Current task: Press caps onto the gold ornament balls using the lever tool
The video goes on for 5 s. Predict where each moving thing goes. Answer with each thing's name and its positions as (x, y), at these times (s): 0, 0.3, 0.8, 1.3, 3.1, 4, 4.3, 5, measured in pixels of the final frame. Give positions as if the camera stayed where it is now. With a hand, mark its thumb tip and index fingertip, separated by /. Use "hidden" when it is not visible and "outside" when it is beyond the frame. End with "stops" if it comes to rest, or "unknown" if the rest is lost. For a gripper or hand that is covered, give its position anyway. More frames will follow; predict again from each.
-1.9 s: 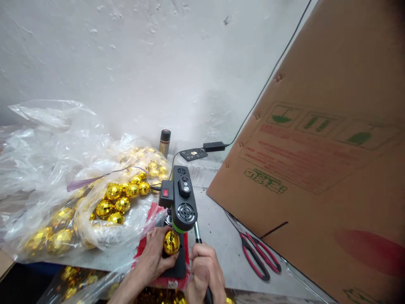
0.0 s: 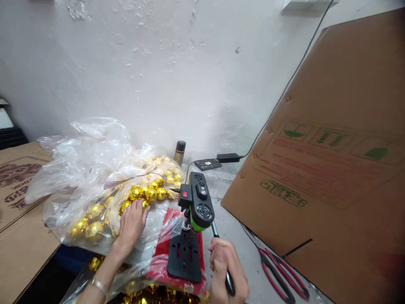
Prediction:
press lever with black grip: (223, 265) (223, 265) (227, 267) (226, 267) hidden (216, 272) (218, 270) (224, 265)
gold ornament ball: (145, 210) (148, 205) (175, 234) (186, 243) (189, 244) (188, 243) (188, 244) (183, 296)
left hand: (147, 212)/(146, 208) (151, 204)/(147, 200) (174, 233)/(169, 224) (186, 254)/(182, 234) (190, 259)/(188, 245) (189, 260)/(190, 240) (190, 260)/(190, 241) (155, 210)/(155, 207)

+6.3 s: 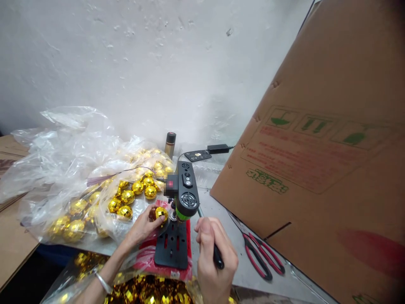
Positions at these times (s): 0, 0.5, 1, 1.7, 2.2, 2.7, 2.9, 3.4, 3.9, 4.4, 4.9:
press lever with black grip: (212, 243) (210, 247) (210, 250) (203, 257) (202, 255) (202, 256) (198, 258) (211, 247) (205, 251) (212, 243) (211, 247)
gold ornament ball: (160, 217) (165, 232) (173, 233) (175, 238) (176, 238) (176, 237) (176, 237) (168, 252) hidden hidden hidden
gold ornament ball: (151, 193) (151, 193) (151, 193) (151, 193) (151, 193) (151, 193) (151, 193) (151, 193) (149, 190) (150, 219) (169, 230)
left hand: (164, 214)/(161, 208) (168, 237)/(164, 223) (174, 243)/(171, 224) (176, 248)/(174, 228) (176, 249)/(174, 227) (177, 249)/(174, 226) (176, 249)/(175, 227) (169, 269)/(166, 239) (156, 192)/(150, 186) (156, 220)/(155, 212) (174, 241)/(172, 222)
right hand: (204, 222)/(196, 241) (204, 227)/(196, 244) (204, 229)/(193, 243) (200, 245)/(188, 258) (199, 247)/(186, 257) (198, 250)/(186, 262) (197, 252)/(185, 261) (203, 228)/(193, 243) (202, 235)/(188, 251) (205, 222)/(196, 241) (204, 229)/(195, 245)

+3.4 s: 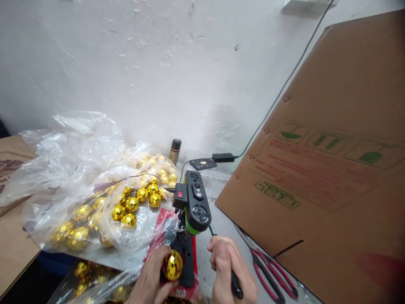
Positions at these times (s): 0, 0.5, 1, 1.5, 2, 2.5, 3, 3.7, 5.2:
press lever with black grip: (227, 267) (219, 271) (228, 263) (226, 267) (224, 271) (216, 275) (215, 274) (214, 275) (216, 270)
gold ornament ball: (155, 200) (156, 198) (160, 233) (177, 244) (179, 248) (181, 247) (181, 248) (181, 247) (167, 301)
left hand: (172, 284)/(170, 251) (161, 199)/(154, 192) (162, 230)/(159, 221) (178, 253)/(176, 232) (181, 259)/(179, 238) (181, 261)/(181, 242) (180, 263)/(180, 243) (180, 262)/(181, 243) (129, 219)/(131, 214)
right hand: (216, 245)/(206, 261) (215, 253)/(200, 270) (219, 239)/(210, 259) (218, 246)/(209, 264) (217, 248)/(207, 264) (214, 262)/(199, 277) (214, 264)/(198, 276) (212, 265)/(196, 277) (212, 254)/(202, 268)

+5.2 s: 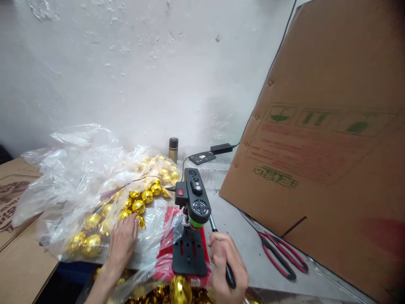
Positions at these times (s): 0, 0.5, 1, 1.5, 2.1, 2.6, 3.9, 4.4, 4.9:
gold ornament ball: (139, 222) (148, 214) (185, 239) (190, 240) (191, 241) (190, 241) (190, 242) hidden hidden
gold ornament ball: (139, 207) (139, 207) (139, 207) (139, 207) (139, 207) (139, 207) (139, 207) (144, 207) (149, 207)
left hand: (138, 223)/(139, 218) (149, 213)/(147, 206) (186, 244)/(180, 230) (191, 252)/(188, 233) (192, 255)/(190, 238) (192, 256)/(191, 237) (192, 260)/(190, 234) (140, 215)/(148, 205) (148, 200)/(152, 203)
right hand: (218, 243)/(210, 257) (218, 241)/(211, 257) (220, 236)/(213, 250) (221, 241)/(213, 255) (216, 253)/(205, 263) (220, 254)/(205, 263) unknown

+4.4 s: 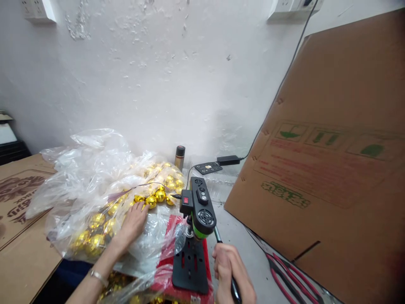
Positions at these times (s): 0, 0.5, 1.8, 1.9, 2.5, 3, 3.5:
press lever with black grip: hidden (231, 269) (231, 274) (232, 275) (226, 273) stops
gold ornament ball: (147, 211) (152, 212) (185, 253) (187, 254) (191, 257) stops
left hand: (143, 220)/(151, 210) (152, 205)/(155, 208) (188, 266)/(186, 243) (190, 266)/(186, 243) (193, 269)/(191, 250) stops

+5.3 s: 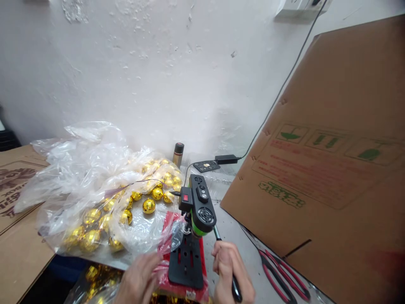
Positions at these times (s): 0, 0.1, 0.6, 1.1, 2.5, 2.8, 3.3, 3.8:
press lever with black grip: (228, 269) (228, 268) (230, 269) (236, 262) (224, 273) (223, 275) (223, 275) (215, 278)
gold ornament ball: (149, 206) (149, 206) (155, 204) (180, 243) (187, 252) stops
left hand: (154, 270)/(162, 257) (147, 232)/(158, 223) (160, 208)/(157, 200) (187, 242)/(180, 237) (186, 264)/(189, 244) stops
right hand: (221, 250)/(212, 269) (222, 250)/(212, 268) (222, 248)/(213, 264) (226, 241)/(220, 260) (222, 264)/(208, 277) (220, 264)/(208, 275) (220, 264)/(207, 278) (214, 272)/(201, 279)

